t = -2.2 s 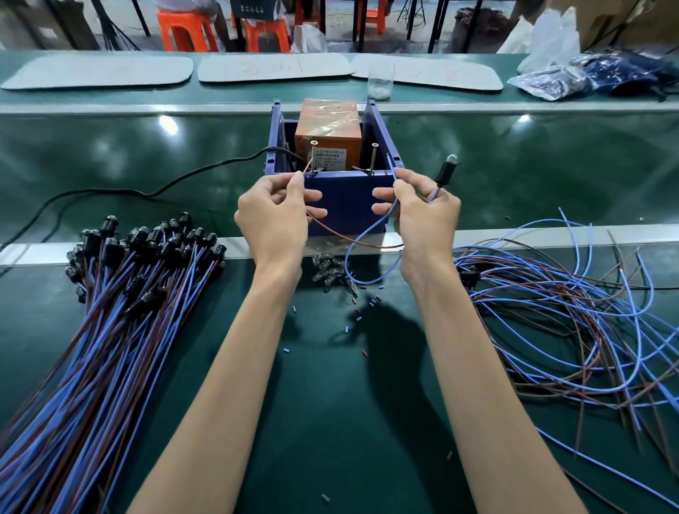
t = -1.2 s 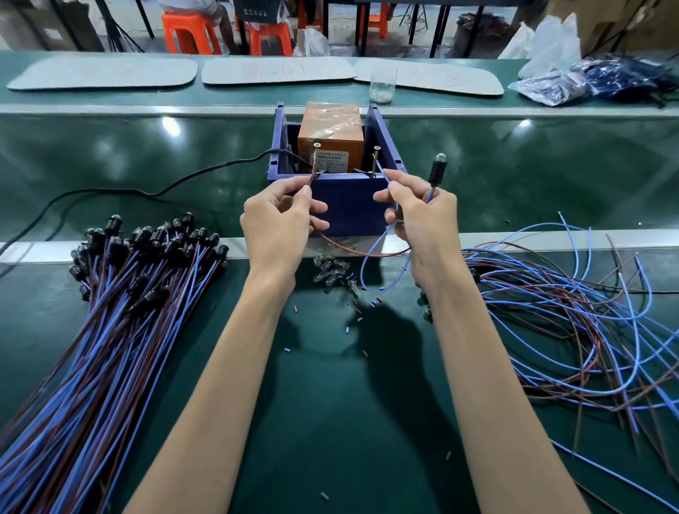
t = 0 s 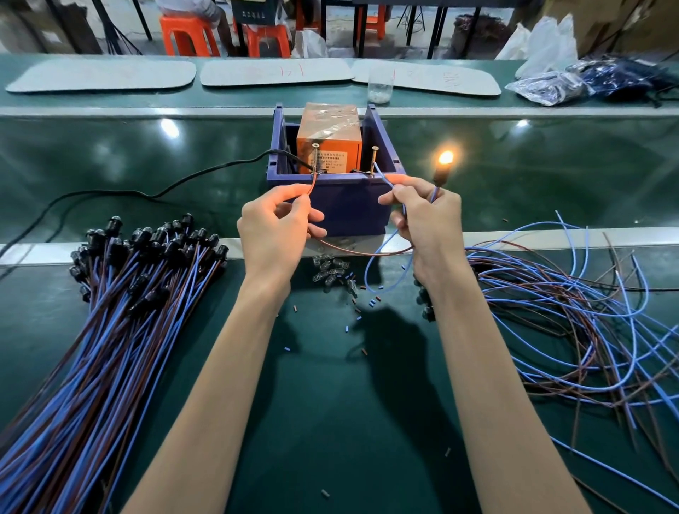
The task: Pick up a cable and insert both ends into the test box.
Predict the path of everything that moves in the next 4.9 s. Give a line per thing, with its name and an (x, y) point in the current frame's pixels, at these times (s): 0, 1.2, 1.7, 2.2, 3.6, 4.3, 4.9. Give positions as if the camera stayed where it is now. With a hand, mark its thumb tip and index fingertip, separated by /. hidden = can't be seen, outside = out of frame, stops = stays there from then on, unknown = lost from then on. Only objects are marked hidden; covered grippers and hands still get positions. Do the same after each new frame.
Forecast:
blue and brown cable with black bulb socket: (410, 250) (411, 280) (434, 225) (539, 83) (521, 263) hidden hidden
left hand: (300, 196)/(313, 185) (369, 197)/(380, 198) (360, 231)/(400, 245) (514, 280)/(532, 307) (445, 315)/(444, 284) (216, 272)/(189, 255) (172, 212)/(165, 205)
right hand: (396, 192)/(381, 179) (400, 173)/(379, 183) (487, 105)/(442, 158) (412, 151)/(397, 147) (548, 270)/(563, 242) (438, 265)/(443, 254) (429, 237)/(424, 231)

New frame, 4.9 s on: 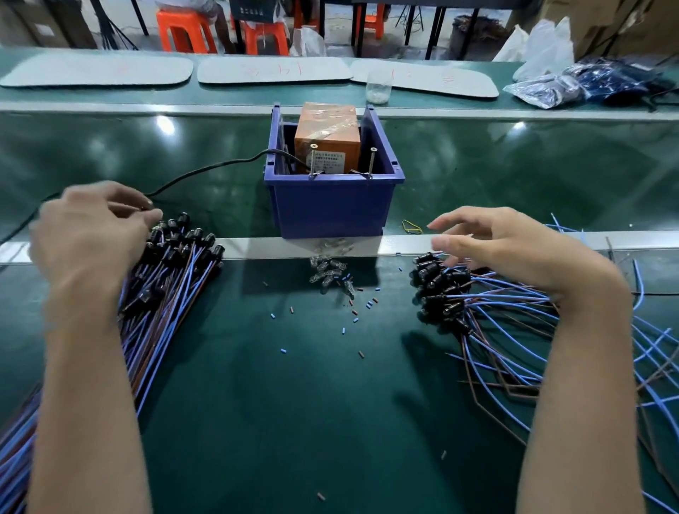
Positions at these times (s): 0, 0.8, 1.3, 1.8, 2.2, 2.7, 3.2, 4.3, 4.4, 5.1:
blue and brown cable with black bulb socket: (129, 291) (163, 299) (189, 263) (272, 185) (277, 205) (360, 240) (357, 260) (380, 303) stops
left hand: (167, 212)/(160, 205) (270, 230)/(292, 181) (215, 304)/(230, 270) (210, 217)/(194, 210) (253, 174)/(286, 164) (172, 181)/(220, 192) (223, 165)/(264, 181) (345, 197)/(361, 218) (343, 195)/(356, 220) (351, 198)/(360, 220)
right hand: (427, 240)/(422, 233) (261, 207)/(248, 219) (274, 195)/(266, 205) (453, 149)/(435, 149) (432, 152)/(428, 183) (456, 147)/(450, 171) (427, 152)/(406, 179) (362, 198)/(366, 200) stops

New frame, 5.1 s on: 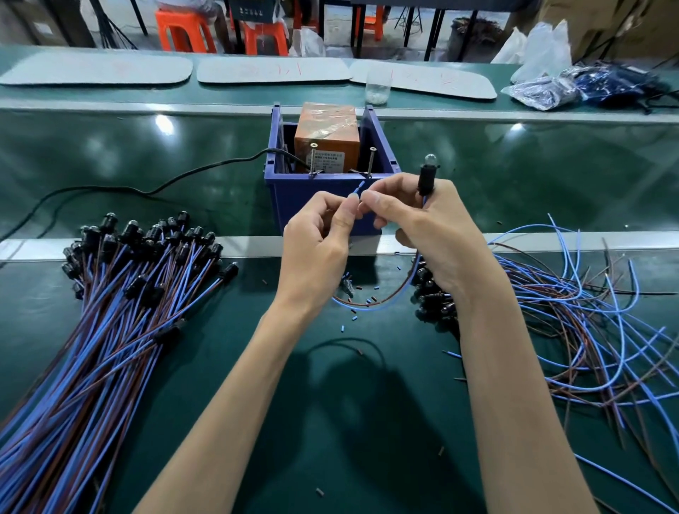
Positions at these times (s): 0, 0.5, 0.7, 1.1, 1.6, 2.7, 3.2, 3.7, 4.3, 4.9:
blue and brown cable with black bulb socket: (380, 302) (380, 304) (378, 309) (374, 302) (374, 304) (369, 293) (356, 310) (358, 298) (377, 283) (372, 282)
left hand: (351, 197)/(360, 218) (352, 200)/(359, 219) (349, 198)/(357, 221) (336, 208)/(336, 234) (354, 220)/(352, 242) (317, 187)/(334, 174) (329, 186)/(330, 180) (299, 182)/(307, 179) (284, 204)/(291, 171) (287, 192)/(291, 183)
right hand: (363, 196)/(365, 202) (362, 198)/(362, 210) (361, 195)/(362, 206) (383, 187)/(377, 209) (356, 212)/(355, 217) (370, 181)/(352, 201) (327, 213)/(321, 211) (359, 174)/(358, 184) (403, 167)/(400, 151) (409, 185)/(406, 169)

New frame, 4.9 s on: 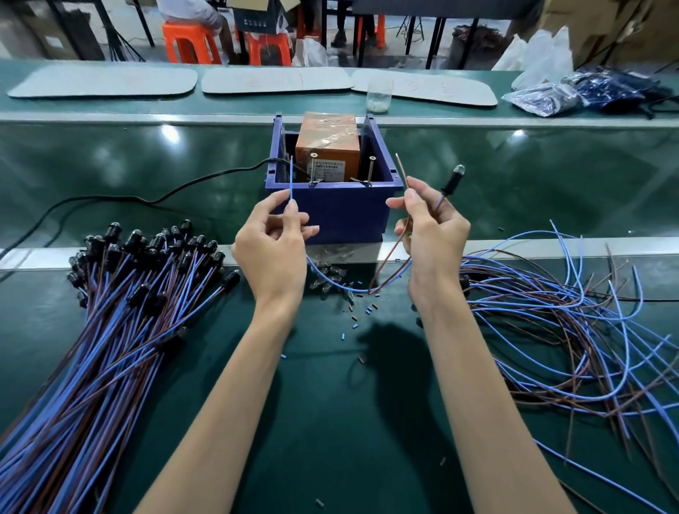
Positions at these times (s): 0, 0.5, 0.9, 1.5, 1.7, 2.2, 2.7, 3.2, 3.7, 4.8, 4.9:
blue and brown cable with black bulb socket: (371, 290) (368, 290) (355, 290) (353, 315) (368, 310) (385, 283) (378, 278) (380, 274) (379, 273) (377, 263) (377, 264)
left hand: (287, 202)/(290, 193) (296, 197)/(303, 189) (295, 199)/(301, 185) (295, 222)/(301, 214) (300, 222)/(307, 214) (292, 215)/(298, 207) (291, 207)/(301, 201) (292, 208)/(306, 203) (291, 212)/(303, 207) (286, 196)/(294, 198) (288, 196)/(295, 199)
right hand: (408, 193)/(405, 178) (399, 198)/(392, 187) (383, 188)/(380, 196) (381, 215)/(381, 212) (397, 201)/(398, 199) (410, 189)/(409, 190) (404, 196)/(399, 196) (401, 197)/(397, 197) (400, 197)/(398, 198) (402, 196)/(393, 191) (400, 196)/(391, 193)

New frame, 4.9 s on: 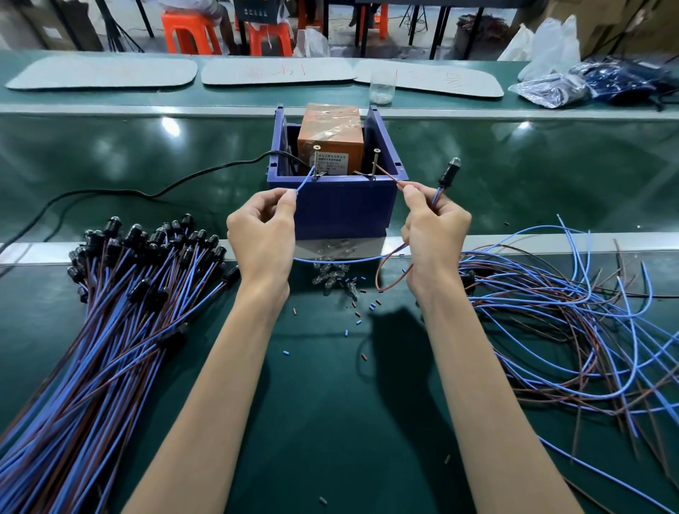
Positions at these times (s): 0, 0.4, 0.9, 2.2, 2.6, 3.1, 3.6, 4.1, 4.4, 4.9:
blue and brown cable with black bulb socket: (382, 259) (384, 260) (387, 262) (445, 277) (606, 122) (562, 219) (552, 233) (536, 242) stops
blue and brown cable with black bulb socket: (126, 357) (126, 357) (126, 357) (126, 357) (126, 357) (126, 357) (126, 357) (117, 363) (117, 351) (171, 330)
left hand: (291, 188)/(298, 192) (298, 193)/(306, 193) (300, 193)/(308, 193) (367, 249)/(424, 254) (464, 298)/(488, 293) (422, 284)/(438, 279) (389, 280)/(382, 277) (245, 295)/(224, 286) (234, 247)/(220, 246) (315, 226)/(312, 219)
right hand: (405, 189)/(397, 186) (405, 193)/(398, 192) (404, 194)/(399, 192) (475, 160)/(467, 152) (510, 176)/(499, 151) (455, 234)/(450, 229) (441, 273)/(462, 261) (448, 244)/(447, 233) (363, 233)/(364, 242) (309, 197)/(292, 223)

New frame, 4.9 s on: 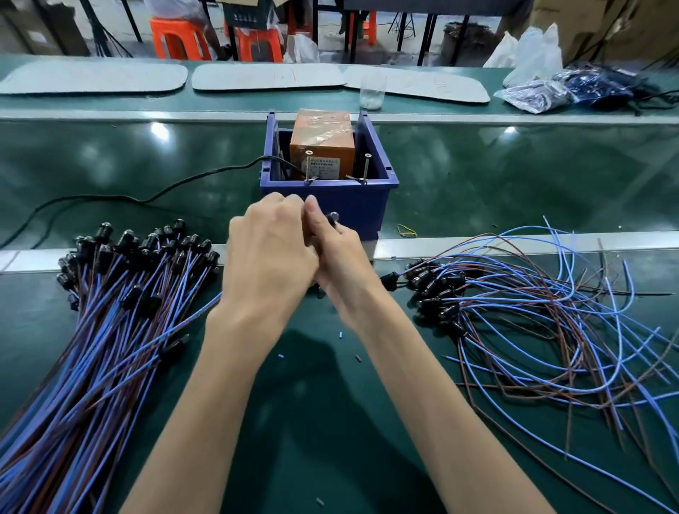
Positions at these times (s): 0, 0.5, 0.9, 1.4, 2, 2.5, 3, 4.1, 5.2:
blue and brown cable with black bulb socket: (164, 334) (199, 260) (249, 236) (333, 270) (371, 299) (374, 299) (373, 297) (376, 291) (371, 286)
left hand: (307, 230)/(303, 223) (327, 174)/(342, 223) (208, 230)/(219, 219) (179, 195)/(199, 193) (348, 208)/(356, 221) (346, 210)/(353, 225) (345, 210)/(351, 224) (352, 216)/(359, 236) (345, 208)/(343, 225)
right hand: (300, 202)/(284, 228) (359, 170)/(343, 175) (428, 175)/(415, 191) (418, 170)/(441, 206) (368, 185)/(361, 194) (360, 205)/(366, 209) (361, 206)/(363, 212) (354, 195)/(350, 196) (357, 198)/(356, 207)

